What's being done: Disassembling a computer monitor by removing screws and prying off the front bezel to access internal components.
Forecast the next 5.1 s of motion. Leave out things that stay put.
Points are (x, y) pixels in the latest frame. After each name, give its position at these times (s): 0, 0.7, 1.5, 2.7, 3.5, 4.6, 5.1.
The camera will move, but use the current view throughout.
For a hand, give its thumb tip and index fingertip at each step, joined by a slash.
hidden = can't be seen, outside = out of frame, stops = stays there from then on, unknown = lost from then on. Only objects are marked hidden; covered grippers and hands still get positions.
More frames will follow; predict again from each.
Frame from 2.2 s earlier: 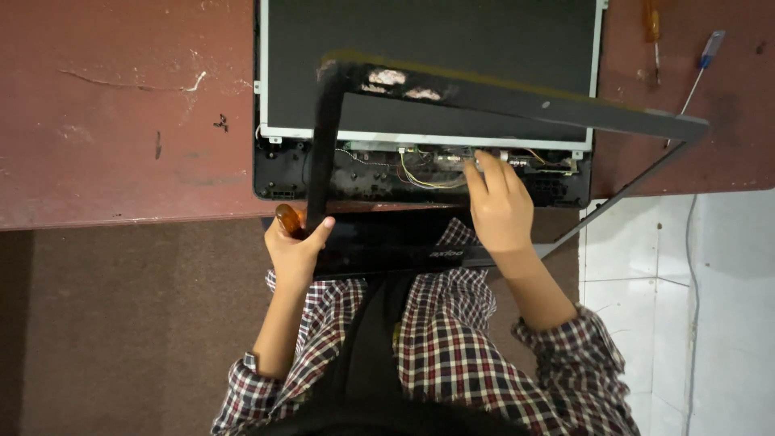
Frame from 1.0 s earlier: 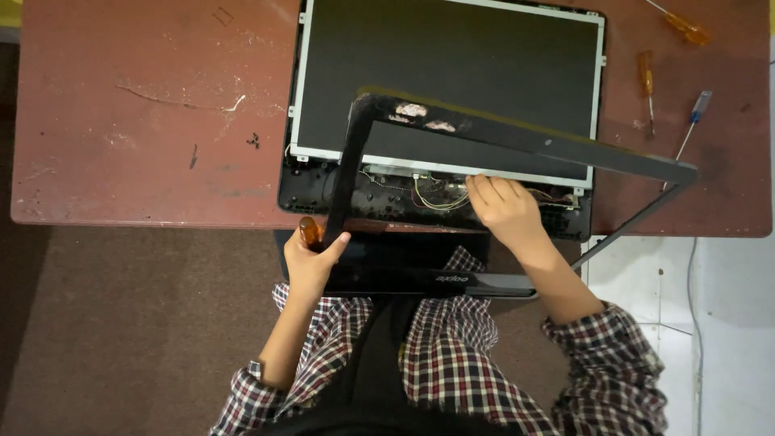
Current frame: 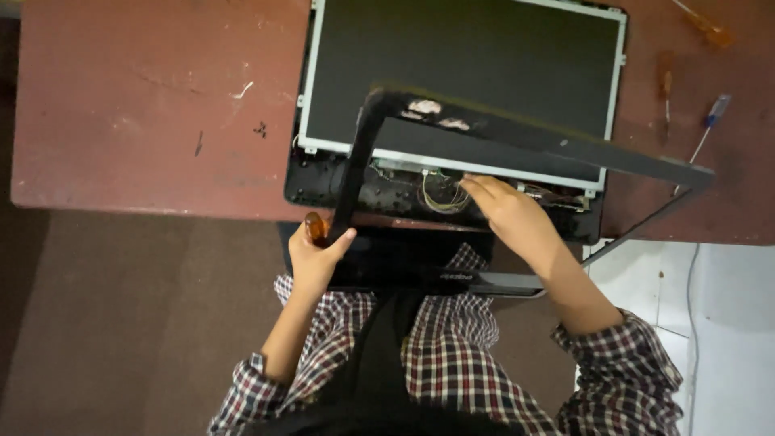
black plastic front bezel: (457, 275) (458, 280) (451, 277) (448, 169) (442, 168) (447, 173) (446, 177)
long orange-handled screwdriver: (316, 228) (314, 235) (265, 223) (282, 104) (282, 110) (279, 173) (278, 174)
left hand: (348, 233)/(326, 239) (351, 235)/(331, 243) (304, 217)/(292, 226) (300, 100)/(290, 95) (298, 105)/(293, 99) (293, 157)/(284, 163) (293, 157)/(281, 165)
right hand: (489, 201)/(466, 183) (466, 192)/(460, 184) (496, 235)/(471, 206) (604, 200)/(615, 186) (593, 196)/(602, 178) (590, 193)/(577, 213) (590, 198)/(583, 216)

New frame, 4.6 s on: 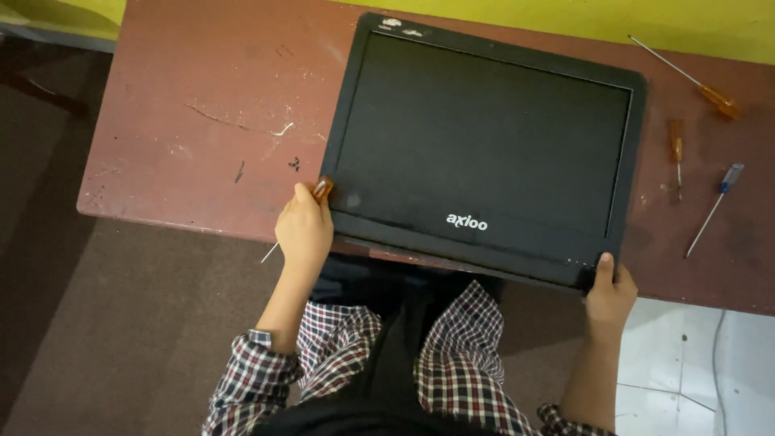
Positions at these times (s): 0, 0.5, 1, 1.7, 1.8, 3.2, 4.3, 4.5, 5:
black plastic front bezel: (466, 223) (465, 226) (471, 217) (469, 223) (469, 223) (467, 223) (468, 271) (464, 273) (455, 265)
black Axioo monitor: (482, 148) (485, 149) (478, 151) (479, 149) (479, 149) (476, 154) (473, 201) (468, 202) (461, 192)
long orange-handled screwdriver: (305, 211) (305, 211) (232, 159) (233, 120) (231, 134) stops
left hand: (321, 198)/(312, 202) (322, 198)/(309, 204) (234, 172)/(224, 165) (251, 145)/(237, 104) (354, 188)/(350, 144) (386, 54)/(348, 24) (463, 69)/(445, 84) (465, 66)/(449, 79) (459, 60)/(442, 77)
right hand: (610, 254)/(596, 272) (609, 259)/(602, 276) (613, 249)/(609, 266) (603, 245)/(648, 232) (564, 230)/(627, 208) (627, 100)/(626, 117) (505, 64)/(511, 91) (499, 60)/(502, 86) (483, 55)/(486, 72)

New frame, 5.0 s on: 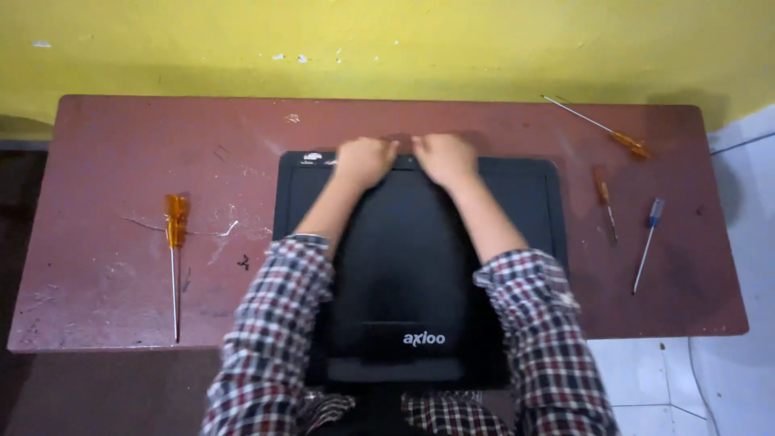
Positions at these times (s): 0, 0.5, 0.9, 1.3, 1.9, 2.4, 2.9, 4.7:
black plastic front bezel: (424, 339) (426, 350) (422, 357) (426, 335) (426, 340) (423, 337) (408, 340) (573, 291)
black Axioo monitor: (419, 264) (415, 274) (412, 282) (419, 261) (424, 275) (422, 268) (420, 270) (605, 230)
left hand: (395, 143)/(383, 157) (316, 151)/(308, 167) (292, 158)/(283, 175) (293, 246)/(265, 230) (280, 318)/(268, 321) (344, 346)/(308, 303) (375, 378)/(393, 329) (470, 321)/(471, 285)
right hand: (416, 139)/(423, 149) (498, 155)/(503, 169) (542, 155)/(543, 173) (561, 225)/(553, 245) (556, 307)/(575, 306) (480, 336)/(521, 307) (419, 364)/(399, 343) unknown

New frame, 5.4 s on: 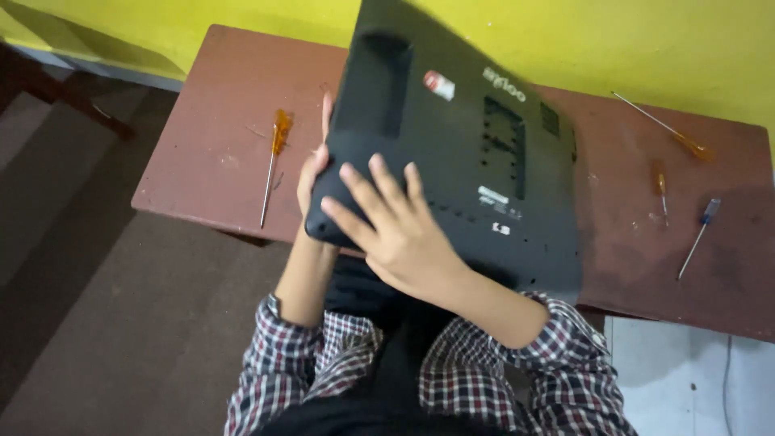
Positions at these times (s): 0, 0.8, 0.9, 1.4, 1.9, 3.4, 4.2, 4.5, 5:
black Axioo monitor: (454, 157) (505, 185) (500, 181) (493, 176) stops
long orange-handled screwdriver: (275, 154) (275, 154) (275, 154) (275, 154) (278, 161) (409, 145) (419, 135) (408, 142) (384, 176)
small black screw: hidden hidden hidden hidden hidden (323, 172) (332, 186) (330, 203) (359, 238)
left hand: (318, 145)/(336, 103) (380, 165)/(387, 157) (371, 169)/(378, 161) (301, 198)/(303, 198) (277, 208)/(268, 203) (316, 179)/(315, 174) (335, 188)/(324, 170) (336, 206)/(326, 191) (351, 253)/(351, 233)
right hand: (367, 244)/(327, 204) (406, 244)/(365, 208) (400, 241)/(361, 208) (377, 237)/(361, 221) (426, 205)/(413, 185) (366, 140)/(360, 157) (382, 142)/(372, 162) (361, 161)/(363, 176) (357, 202)/(367, 213)

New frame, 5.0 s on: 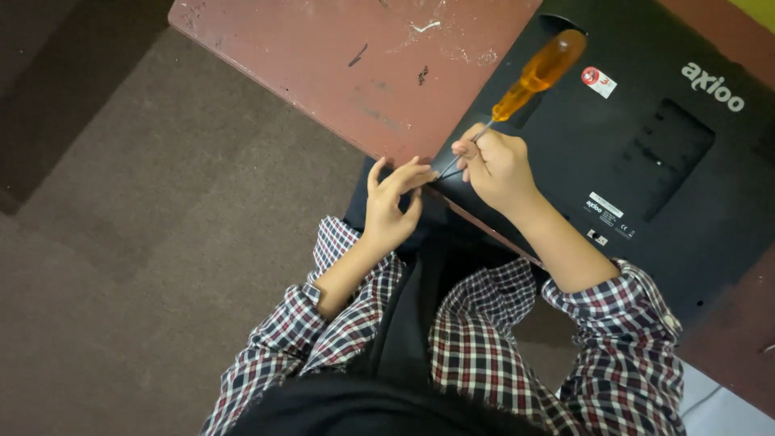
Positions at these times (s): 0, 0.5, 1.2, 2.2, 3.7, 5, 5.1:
long orange-handled screwdriver: (503, 113) (480, 158) (470, 193) (472, 174) (477, 198) (480, 189) (468, 199)
left hand: (417, 190)/(429, 172) (413, 195)/(430, 176) (462, 198)/(452, 160) (471, 190)/(488, 171) (461, 206)/(474, 183) (467, 184)/(464, 182) (456, 183)/(460, 184)
right hand: (455, 141)/(460, 157) (436, 174)/(452, 175) (442, 189)/(451, 189) (488, 230)/(483, 175) (454, 237)/(506, 211) (472, 220)/(477, 159) (482, 208)/(450, 169)

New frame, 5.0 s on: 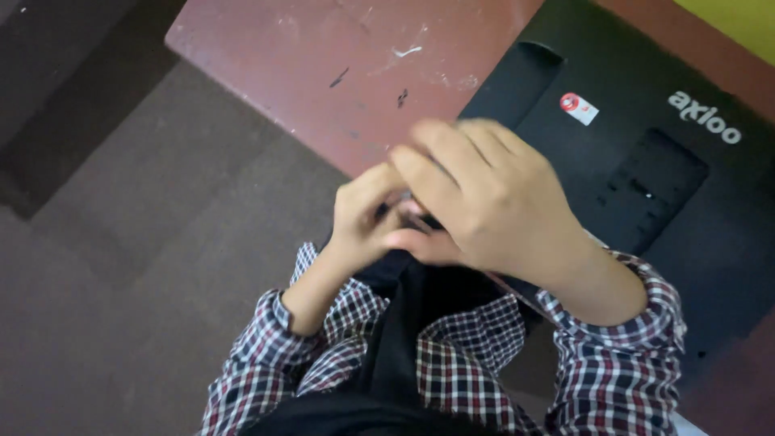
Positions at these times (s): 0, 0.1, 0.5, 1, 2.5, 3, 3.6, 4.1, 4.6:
long orange-handled screwdriver: (421, 206) (412, 215) (407, 198) (415, 195) outside outside outside (669, 127) (689, 138)
left hand: (417, 202)/(420, 201) (404, 200)/(416, 203) (405, 205)/(416, 194) (412, 196)/(434, 184) (398, 91)/(400, 96) (387, 90)/(394, 81) (388, 75)/(383, 75) (408, 122)/(402, 126) (409, 128)/(404, 135)
right hand: (399, 235)/(413, 172) (420, 225)/(382, 181) (401, 240)/(406, 168) (434, 213)/(400, 166) outside outside outside outside outside

